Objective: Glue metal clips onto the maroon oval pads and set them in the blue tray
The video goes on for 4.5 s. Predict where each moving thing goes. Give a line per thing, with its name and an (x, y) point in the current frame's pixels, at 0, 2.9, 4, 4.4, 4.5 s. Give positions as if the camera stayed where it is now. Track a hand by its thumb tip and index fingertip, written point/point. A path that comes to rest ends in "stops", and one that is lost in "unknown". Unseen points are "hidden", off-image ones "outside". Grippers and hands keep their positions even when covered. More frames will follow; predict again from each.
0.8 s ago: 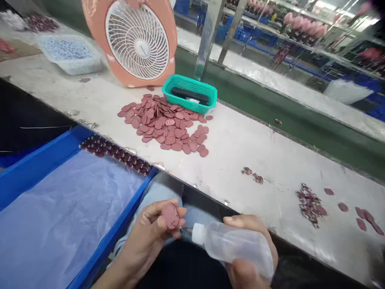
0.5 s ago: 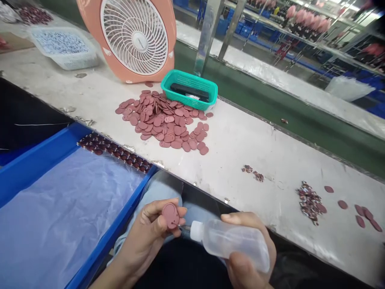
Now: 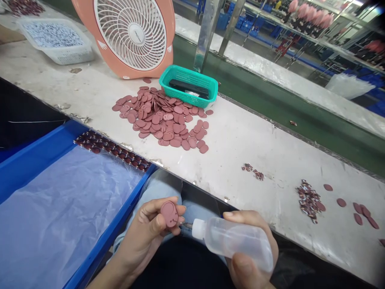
clear plastic glue bottle: (235, 241) hidden (224, 159) stops
maroon oval pad: (169, 214) hidden hidden (189, 210) (193, 214)
small maroon and silver clip: hidden hidden (258, 167) (250, 188) (235, 202)
right hand: (240, 261)/(231, 219) (196, 72)/(197, 69) (263, 170)/(258, 166) (255, 189)/(241, 183) (239, 205)/(226, 194)

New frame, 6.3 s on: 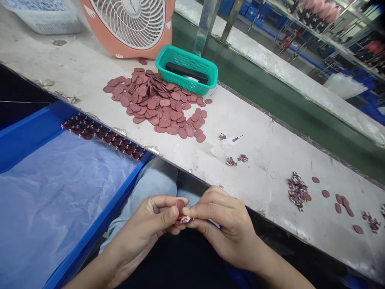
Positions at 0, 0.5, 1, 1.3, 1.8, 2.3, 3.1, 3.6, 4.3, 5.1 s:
clear plastic glue bottle: (221, 149) (221, 149) (221, 149) (221, 149) (221, 149) (221, 149) (221, 149) (221, 149) (207, 178) (264, 203)
maroon oval pad: (180, 210) (180, 209) (179, 204) (173, 197) (163, 182) (122, 159) (86, 139) hidden hidden hidden
small maroon and silver clip: (185, 219) (185, 217) (182, 209) (177, 199) (167, 186) (117, 165) (86, 140) hidden hidden hidden
maroon oval pad: hidden hidden hidden hidden hidden hidden hidden hidden (181, 183) (174, 187)
left hand: (183, 204)/(186, 205) (184, 205)/(188, 207) (180, 199)/(185, 203) (171, 193)/(178, 194) (150, 177)/(166, 176) (113, 159)/(118, 166) (92, 139)/(87, 139) (137, 142)/(135, 127) (179, 183)/(174, 173) (173, 183)/(178, 178)
right hand: (189, 221)/(182, 218) (191, 218)/(182, 214) (186, 216)/(179, 205) (182, 211)/(180, 186) (171, 189)/(165, 182) (121, 175)/(116, 170) (168, 178)/(160, 174) (212, 154)/(232, 145) (186, 185)/(194, 174) (261, 214)/(248, 187)

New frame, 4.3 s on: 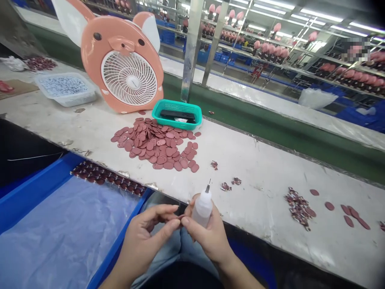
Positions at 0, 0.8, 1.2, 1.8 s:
clear plastic glue bottle: (202, 210) (253, 229) (234, 259) (229, 255)
maroon oval pad: (180, 218) (174, 223) (174, 232) (175, 230)
left hand: (178, 219)/(174, 209) (172, 220)/(177, 213) (172, 232)/(177, 220) (173, 230)/(177, 220)
right hand: (184, 220)/(191, 207) (251, 241)/(240, 213) outside/(219, 236) (229, 275)/(221, 235)

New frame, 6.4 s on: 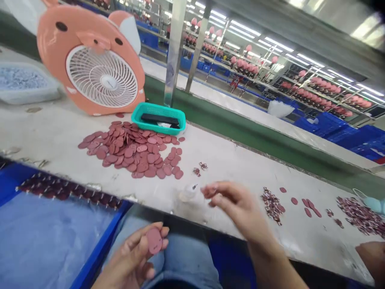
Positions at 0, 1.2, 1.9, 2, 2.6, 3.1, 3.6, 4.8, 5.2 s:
maroon oval pad: hidden (163, 264) (163, 267) (163, 270) (159, 284) (160, 267) (160, 261) (155, 261) (158, 264)
small maroon and silver clip: (206, 192) (169, 269) (171, 278) (172, 283) outside (165, 282) (162, 274) (157, 259) (161, 262)
right hand: (213, 192)/(207, 188) (177, 271)/(168, 266) (179, 279)/(168, 276) (180, 282)/(166, 281) outside (173, 278)/(163, 276) (170, 271)/(160, 271) (164, 270)/(155, 250) (163, 272)/(158, 264)

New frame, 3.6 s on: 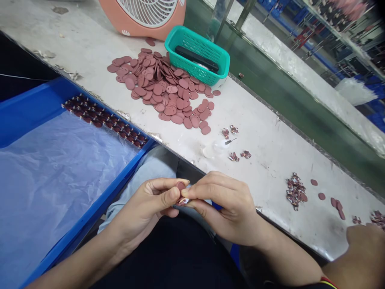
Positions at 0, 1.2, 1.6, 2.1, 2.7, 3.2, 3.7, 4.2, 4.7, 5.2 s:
maroon oval pad: (180, 191) (175, 189) (177, 192) (180, 192) (179, 191) (180, 190) (180, 192) (167, 188) (140, 175) (117, 147)
small maroon and silver clip: (183, 201) (178, 189) (181, 192) (184, 192) (184, 196) (185, 193) (183, 193) (169, 187) (142, 180) (108, 150)
left hand: (185, 187)/(187, 185) (173, 183)/(183, 185) (177, 186)/(184, 191) (182, 188)/(184, 196) (184, 190)/(185, 192) (183, 188)/(184, 190) (180, 186)/(185, 187) (162, 180)/(171, 185) (132, 160)/(152, 170) (112, 150)/(115, 155)
right hand: (190, 201)/(183, 197) (184, 198)/(178, 180) (183, 200)/(179, 192) (186, 200)/(181, 194) (185, 200)/(180, 193) (186, 197)/(182, 191) (183, 215)/(188, 178) (178, 193)/(172, 178) (148, 182)/(138, 178) (116, 157)/(111, 155)

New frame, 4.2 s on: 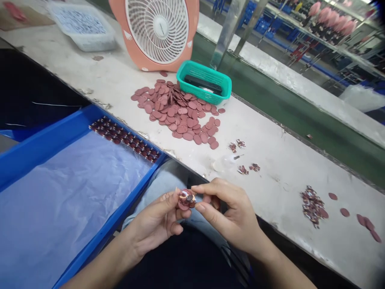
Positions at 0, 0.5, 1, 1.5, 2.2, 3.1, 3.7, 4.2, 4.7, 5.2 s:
clear plastic glue bottle: (224, 164) (224, 164) (224, 164) (224, 164) (224, 164) (227, 167) (222, 194) (268, 214) (279, 241) (271, 238)
maroon oval pad: (186, 200) (162, 188) (140, 163) (116, 145) (114, 143) hidden hidden hidden hidden hidden
small maroon and silver clip: (188, 199) (164, 192) (133, 166) (115, 146) (114, 144) hidden hidden hidden hidden hidden
maroon oval pad: hidden hidden hidden hidden hidden (180, 155) (207, 204) (196, 188) (201, 195) (201, 197)
left hand: (182, 192)/(188, 198) (156, 175)/(171, 183) (137, 165)/(137, 169) (118, 145)/(115, 144) (121, 145)/(116, 144) (175, 161)/(182, 156) (211, 217)/(213, 194) (193, 189)/(198, 179) (198, 199)/(201, 185) (199, 201)/(201, 189)
right hand: (196, 205)/(191, 191) (170, 194)/(163, 191) (139, 171)/(136, 170) (162, 181)/(157, 180) (179, 185)/(174, 183) (223, 170)/(226, 163) (216, 192)/(207, 184) (259, 219)/(257, 199) (288, 268)/(268, 217) (270, 254)/(264, 215)

